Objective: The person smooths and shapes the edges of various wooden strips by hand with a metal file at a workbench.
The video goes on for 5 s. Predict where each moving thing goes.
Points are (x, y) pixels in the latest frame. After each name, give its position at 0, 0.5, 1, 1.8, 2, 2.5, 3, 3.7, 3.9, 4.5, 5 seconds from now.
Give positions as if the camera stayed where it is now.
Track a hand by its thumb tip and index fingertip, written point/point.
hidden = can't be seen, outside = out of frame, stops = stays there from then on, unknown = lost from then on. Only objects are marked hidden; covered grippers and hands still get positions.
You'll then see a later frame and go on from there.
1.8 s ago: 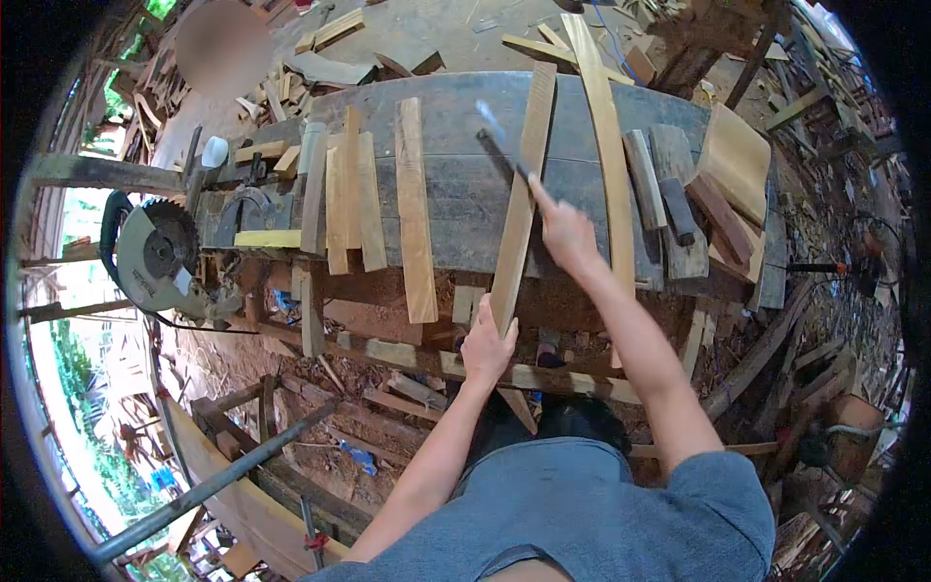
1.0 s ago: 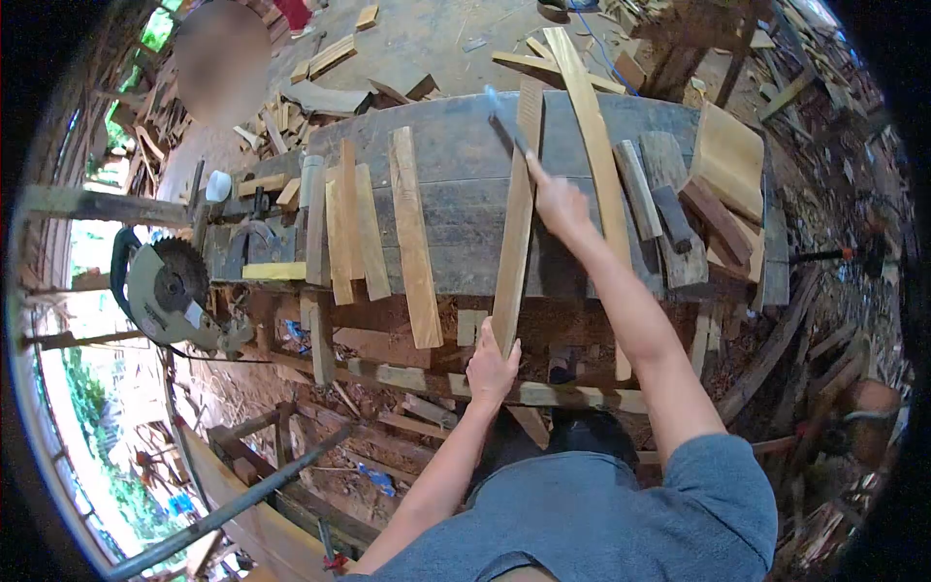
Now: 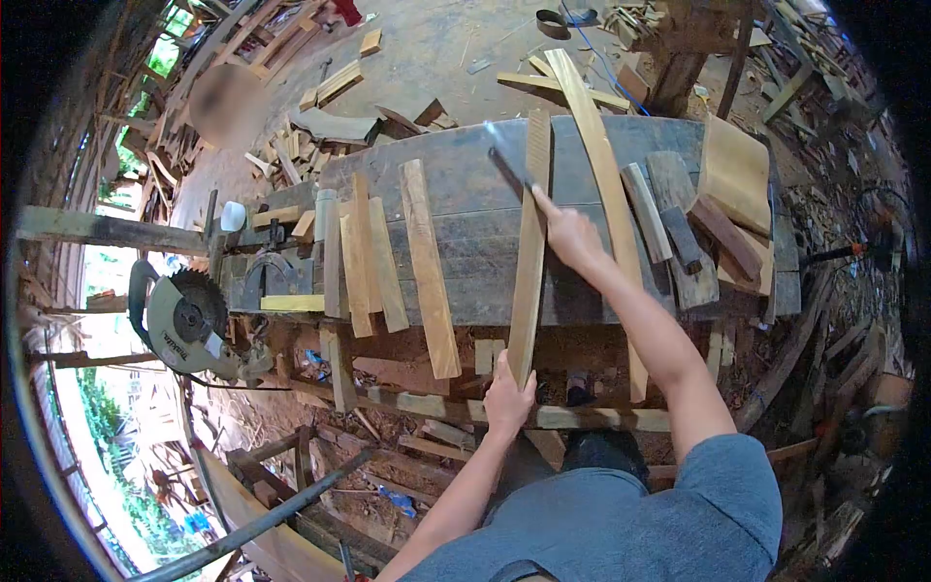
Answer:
long straight wooden strip: (529, 265) (531, 261) (532, 264) (532, 265) (530, 277) (523, 299) (532, 314) (534, 312) (529, 318) (518, 335) (499, 370)
metal file: (514, 160) (510, 132) (519, 90) (507, 134) (493, 203) (488, 240) (485, 245) (484, 275) (481, 271) (477, 295) (477, 244)
left hand: (533, 373)/(503, 348) (534, 372)/(504, 347) (533, 373)/(502, 348) (531, 374)/(503, 348) (531, 373)/(503, 348) (535, 363)/(503, 342) (555, 381)/(548, 370) (552, 387)/(542, 375) (549, 396)/(541, 385) (536, 423)/(528, 411) (484, 460)/(494, 465)
right hand: (554, 206)/(537, 177) (554, 181)/(536, 156) (548, 139)/(536, 115) (548, 190)/(530, 164) (550, 250)/(527, 221) (544, 292)/(521, 260) (539, 301)/(519, 271) (552, 331)/(524, 305) (549, 332)/(519, 303) (550, 349)/(516, 323) (531, 297)/(505, 269)

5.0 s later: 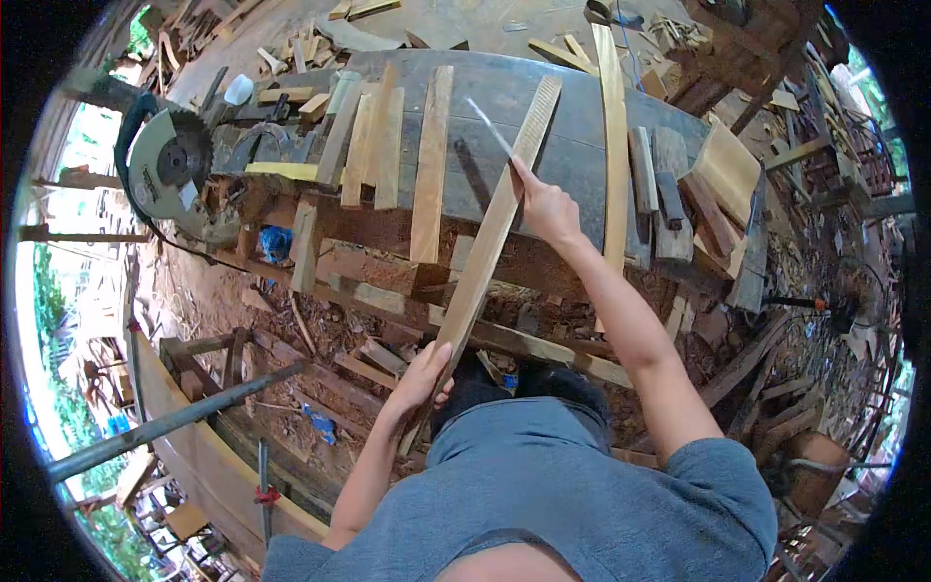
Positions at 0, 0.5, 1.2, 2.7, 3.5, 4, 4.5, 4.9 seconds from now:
long straight wooden strip: (484, 255) (482, 240) (455, 238) (449, 235) (448, 249) (460, 243) (479, 238) (483, 245)
metal file: (496, 135) (498, 123) (508, 97) (481, 111) (518, 82) (489, 122) (424, 217) (430, 222)
left hand: (448, 345)/(455, 358) (436, 349)/(440, 356) (386, 367)/(392, 363) (371, 376)/(375, 367) (376, 384)/(381, 381) (418, 400)/(400, 357) (458, 360)/(438, 335) (466, 356)/(445, 332)
right hand: (530, 197)/(514, 164) (533, 186)/(517, 154) (529, 148)/(518, 125) (528, 138)/(514, 121) (542, 122)/(530, 107) (538, 173)/(518, 148) (511, 240)/(478, 216) (509, 261)/(481, 233)

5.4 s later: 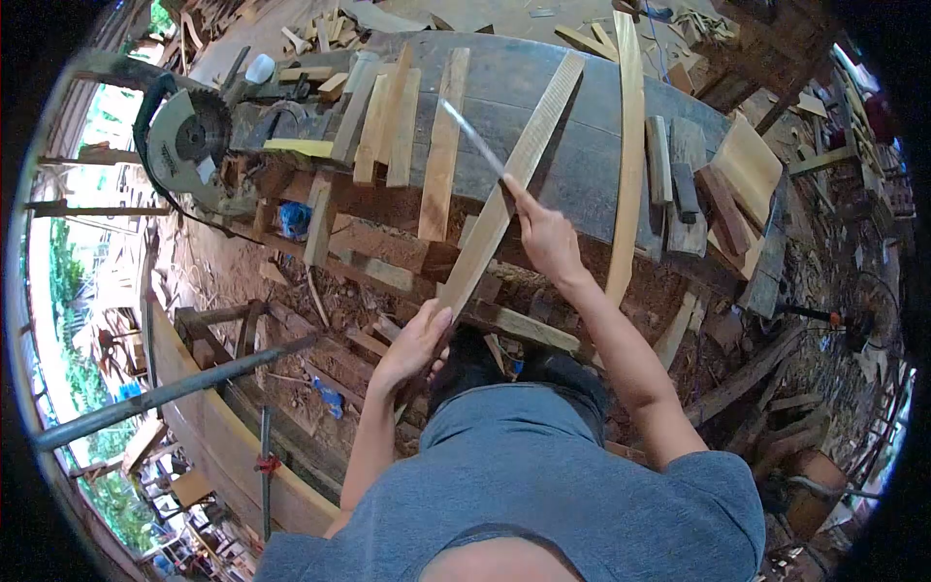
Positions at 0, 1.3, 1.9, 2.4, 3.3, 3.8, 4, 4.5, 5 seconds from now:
long straight wooden strip: (484, 237) (485, 223) (505, 223) (446, 196) (341, 226) (336, 229) (359, 230) (367, 239) (373, 232)
metal file: (479, 144) (425, 229) (500, 131) (398, 177) (380, 179) (442, 144) (427, 158) (394, 184) (363, 197)
left hand: (449, 313)/(451, 307) (463, 326)/(446, 289) (443, 297)/(464, 284) (384, 234)/(418, 265) (290, 252)/(317, 280) (283, 260)/(307, 288) (317, 236)/(343, 252) (367, 211)/(387, 244) (352, 226)/(373, 256)
right hand: (519, 218)/(506, 182) (493, 294)/(475, 256) (532, 227)/(524, 182) (457, 273)/(444, 216) (384, 249)/(386, 203) (436, 192)/(450, 168) (429, 189)/(440, 163) (406, 229)/(407, 194) (385, 271)/(386, 231)

